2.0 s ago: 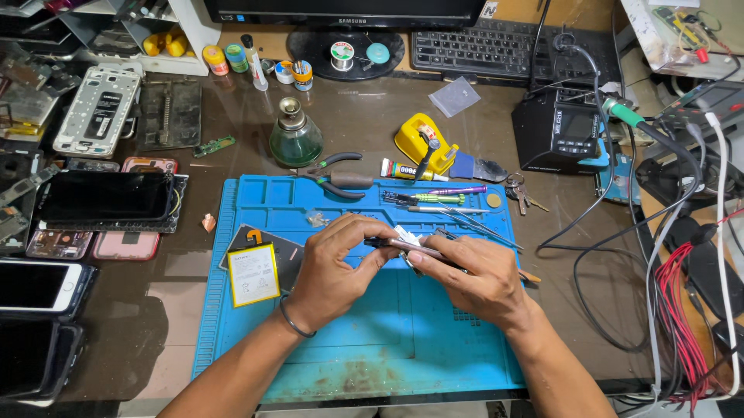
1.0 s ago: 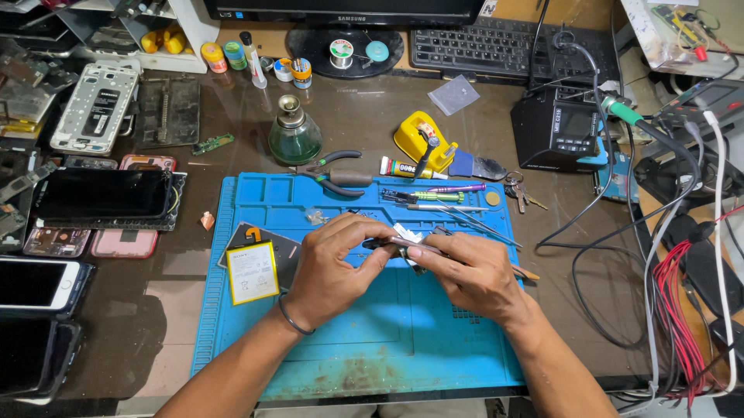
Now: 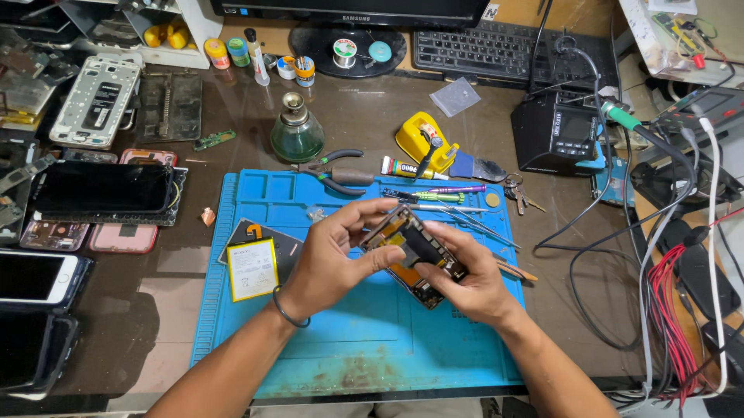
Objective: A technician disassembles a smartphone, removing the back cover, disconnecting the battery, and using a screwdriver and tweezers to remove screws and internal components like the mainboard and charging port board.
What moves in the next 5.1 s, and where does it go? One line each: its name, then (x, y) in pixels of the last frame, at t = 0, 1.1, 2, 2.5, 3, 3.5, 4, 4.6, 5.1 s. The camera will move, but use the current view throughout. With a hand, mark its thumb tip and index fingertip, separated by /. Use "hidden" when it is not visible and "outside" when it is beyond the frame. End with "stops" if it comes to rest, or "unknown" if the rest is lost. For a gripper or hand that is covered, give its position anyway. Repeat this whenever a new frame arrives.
opened smartphone frame with orange flex cable: (414, 255) (399, 286) (386, 293) (389, 288) (389, 243) (391, 241) (394, 241) (392, 244) (382, 316)
left hand: (404, 254)/(395, 202) (387, 234)/(402, 193) (397, 244)/(408, 216) (386, 246)/(400, 213) (393, 253)/(394, 209) (394, 254)/(393, 206) (397, 254)/(398, 208) stops
right hand: (425, 267)/(431, 219) (417, 238)/(407, 226) (413, 248)/(404, 239) (414, 254)/(407, 240) (411, 258)/(406, 238) (411, 254)/(404, 237) (412, 249)/(409, 237) (411, 247)/(405, 239) (407, 250)/(398, 240)

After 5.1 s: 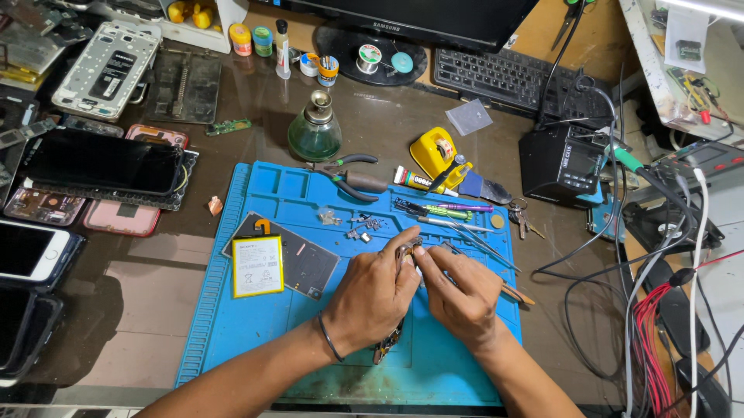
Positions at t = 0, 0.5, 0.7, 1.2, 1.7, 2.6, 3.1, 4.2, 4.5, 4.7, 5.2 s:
opened smartphone frame with orange flex cable: (393, 327) (397, 329) (400, 329) (406, 298) (406, 303) (409, 306) (408, 303) (383, 269) (386, 278) stops
metal tweezers: (484, 246) (484, 246) (484, 246) (484, 246) (484, 246) (484, 246) (484, 246) (485, 246) (467, 237) (470, 233) (441, 244)
left hand: (413, 264)/(416, 224) (412, 261)/(415, 226) (411, 263)/(418, 226) (405, 250)/(421, 224) (404, 252)/(420, 229) (407, 247)/(430, 241) (404, 242)/(425, 242) (383, 223)/(397, 209) (391, 233)/(406, 221) (397, 228)/(410, 223) (404, 232)/(419, 231)
right hand: (425, 263)/(418, 253) (423, 272)/(415, 252) (426, 271)/(419, 252) (441, 268)/(430, 249) (436, 274)/(418, 253) (447, 257)/(429, 243) (455, 256)/(435, 236) (508, 243)/(507, 238) (477, 241)/(477, 235) (483, 241)/(480, 234) (459, 247)/(449, 242)

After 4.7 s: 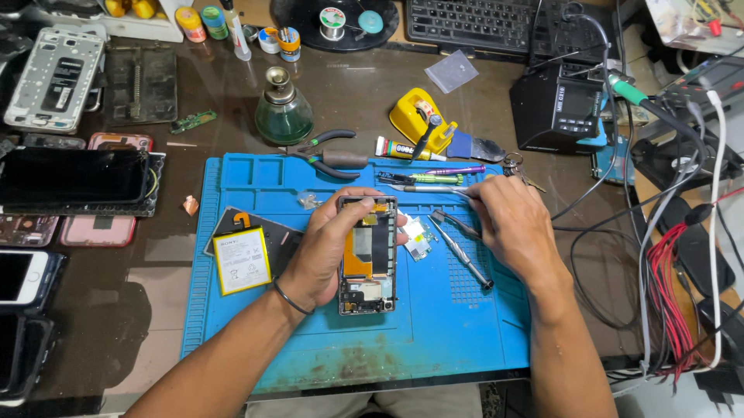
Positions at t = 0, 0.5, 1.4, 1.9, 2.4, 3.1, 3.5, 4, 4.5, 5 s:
opened smartphone frame with orange flex cable: (369, 254) (372, 258) (373, 259) (373, 258) (373, 257) (371, 259) (371, 259) (369, 258) (365, 257) (380, 268)
metal tweezers: (464, 196) (426, 212) (425, 211) (422, 216) (418, 218) (417, 219) (417, 218) (416, 218) (419, 215) (429, 227)
left hand: (372, 203)/(389, 196) (379, 206)/(399, 203) (380, 206)/(400, 203) (382, 209)/(399, 207) (384, 217)/(387, 200) (384, 214)/(387, 215) (383, 212)/(386, 213) (388, 217)/(391, 216) (383, 212)/(386, 215) (401, 243)/(411, 219)
right hand: (474, 203)/(470, 196) (443, 215)/(431, 210) (440, 211)/(428, 210) (436, 217)/(419, 217) (435, 219)/(418, 216) (443, 223)/(423, 223) (446, 221)/(426, 221) (449, 219)/(420, 218) (449, 217)/(425, 214) (418, 222)/(413, 214)

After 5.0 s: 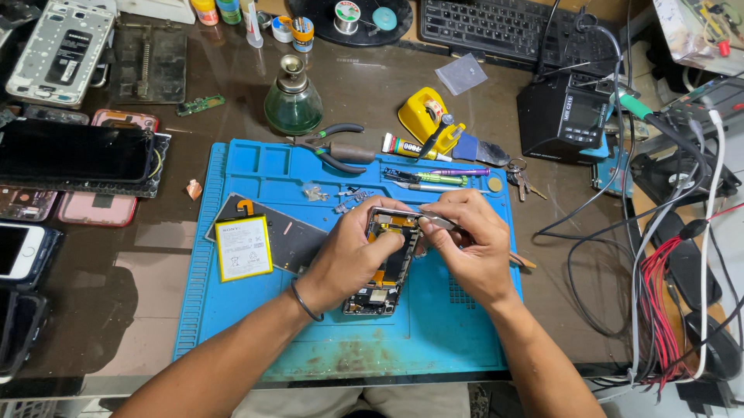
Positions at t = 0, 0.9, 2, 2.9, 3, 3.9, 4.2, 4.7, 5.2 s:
opened smartphone frame with orange flex cable: (385, 262) (394, 269) (382, 256) (408, 221) (418, 229) (351, 193) (337, 193) (376, 231) (371, 224)
metal tweezers: (442, 223) (447, 234) (466, 200) (479, 212) stops
brown-handled scraper tool: (521, 260) (521, 260) (521, 260) (521, 260) (521, 260) (521, 260) (521, 260) (500, 221) (431, 250)
left hand: (407, 239)/(417, 216) (415, 258)/(426, 216) (359, 187)/(410, 195) (340, 168)/(400, 182) (345, 168)/(416, 194) (321, 149)/(385, 149) (308, 152)/(351, 123) (350, 177)/(411, 182) (341, 183)/(403, 192)
right hand: (425, 219)/(422, 210) (432, 225)/(430, 221) (471, 206)/(470, 198) (462, 232)/(448, 233) (473, 235)/(456, 236) (515, 184)/(511, 186) (514, 187)/(527, 193) (496, 234)/(504, 225) (439, 249)/(434, 255)

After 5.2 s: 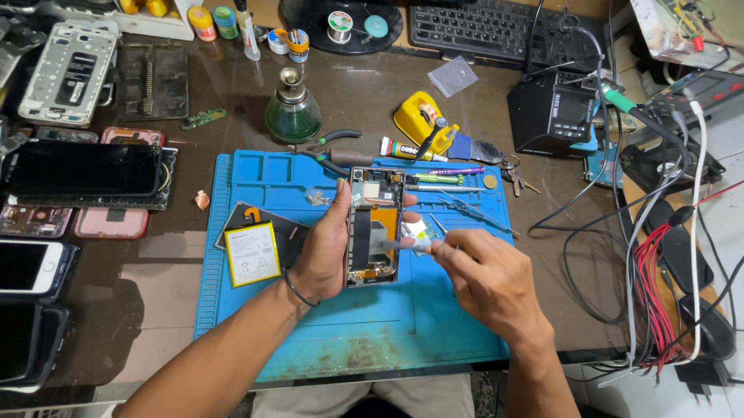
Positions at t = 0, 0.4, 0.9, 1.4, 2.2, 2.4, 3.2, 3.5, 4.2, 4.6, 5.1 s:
opened smartphone frame with orange flex cable: (374, 226) (376, 226) (372, 225) (371, 223) (353, 202) (346, 202) (290, 165) (315, 186) (292, 151) (312, 178) (346, 191)
brown-handled scraper tool: (432, 248) (446, 234) (442, 244) (475, 232) (516, 265) stops
left hand: (344, 189)/(403, 195) (345, 185)/(409, 194) (341, 178)/(403, 185) (341, 184)/(400, 188) (313, 163)/(381, 164) (303, 163)/(368, 155) (222, 151)/(314, 133) (247, 150)/(342, 138) (216, 118)/(321, 111) (240, 154)/(332, 141) (389, 245)/(362, 159)
right hand: (440, 248)/(436, 253) (456, 237)/(451, 234) (455, 253)/(449, 250) (477, 235)/(478, 228) unknown

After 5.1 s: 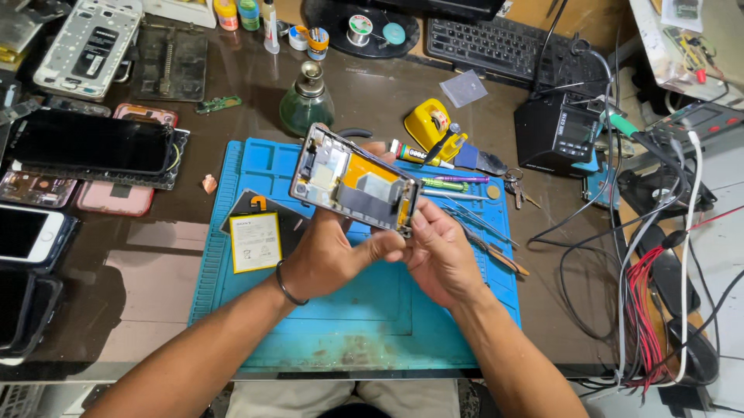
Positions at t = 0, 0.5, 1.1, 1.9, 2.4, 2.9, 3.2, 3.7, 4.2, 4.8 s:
opened smartphone frame with orange flex cable: (356, 180) (411, 268) (330, 177) (353, 190) (356, 201) (298, 147) (271, 136) (305, 151) (241, 119) (270, 132)
metal tweezers: (482, 223) (482, 223) (482, 223) (482, 223) (413, 196) (418, 188) (416, 189) (392, 208) (410, 192) (416, 191)
left hand: (397, 234)/(376, 148) (373, 205)/(408, 189) (326, 148)/(326, 131) (350, 176)/(349, 140) (352, 190)/(350, 133) (282, 136)/(254, 89) (248, 124)/(213, 91) (292, 140)/(256, 91) (215, 118)/(169, 86) (246, 126)/(202, 89)
right hand: (418, 216)/(399, 204) (458, 225)/(435, 223) (390, 191)/(386, 184) (383, 215)/(384, 216) (405, 194)/(406, 188) (411, 188)/(414, 185) (411, 189)/(412, 186) (385, 206)/(387, 202) (397, 194)/(406, 190) (403, 193)/(409, 186)

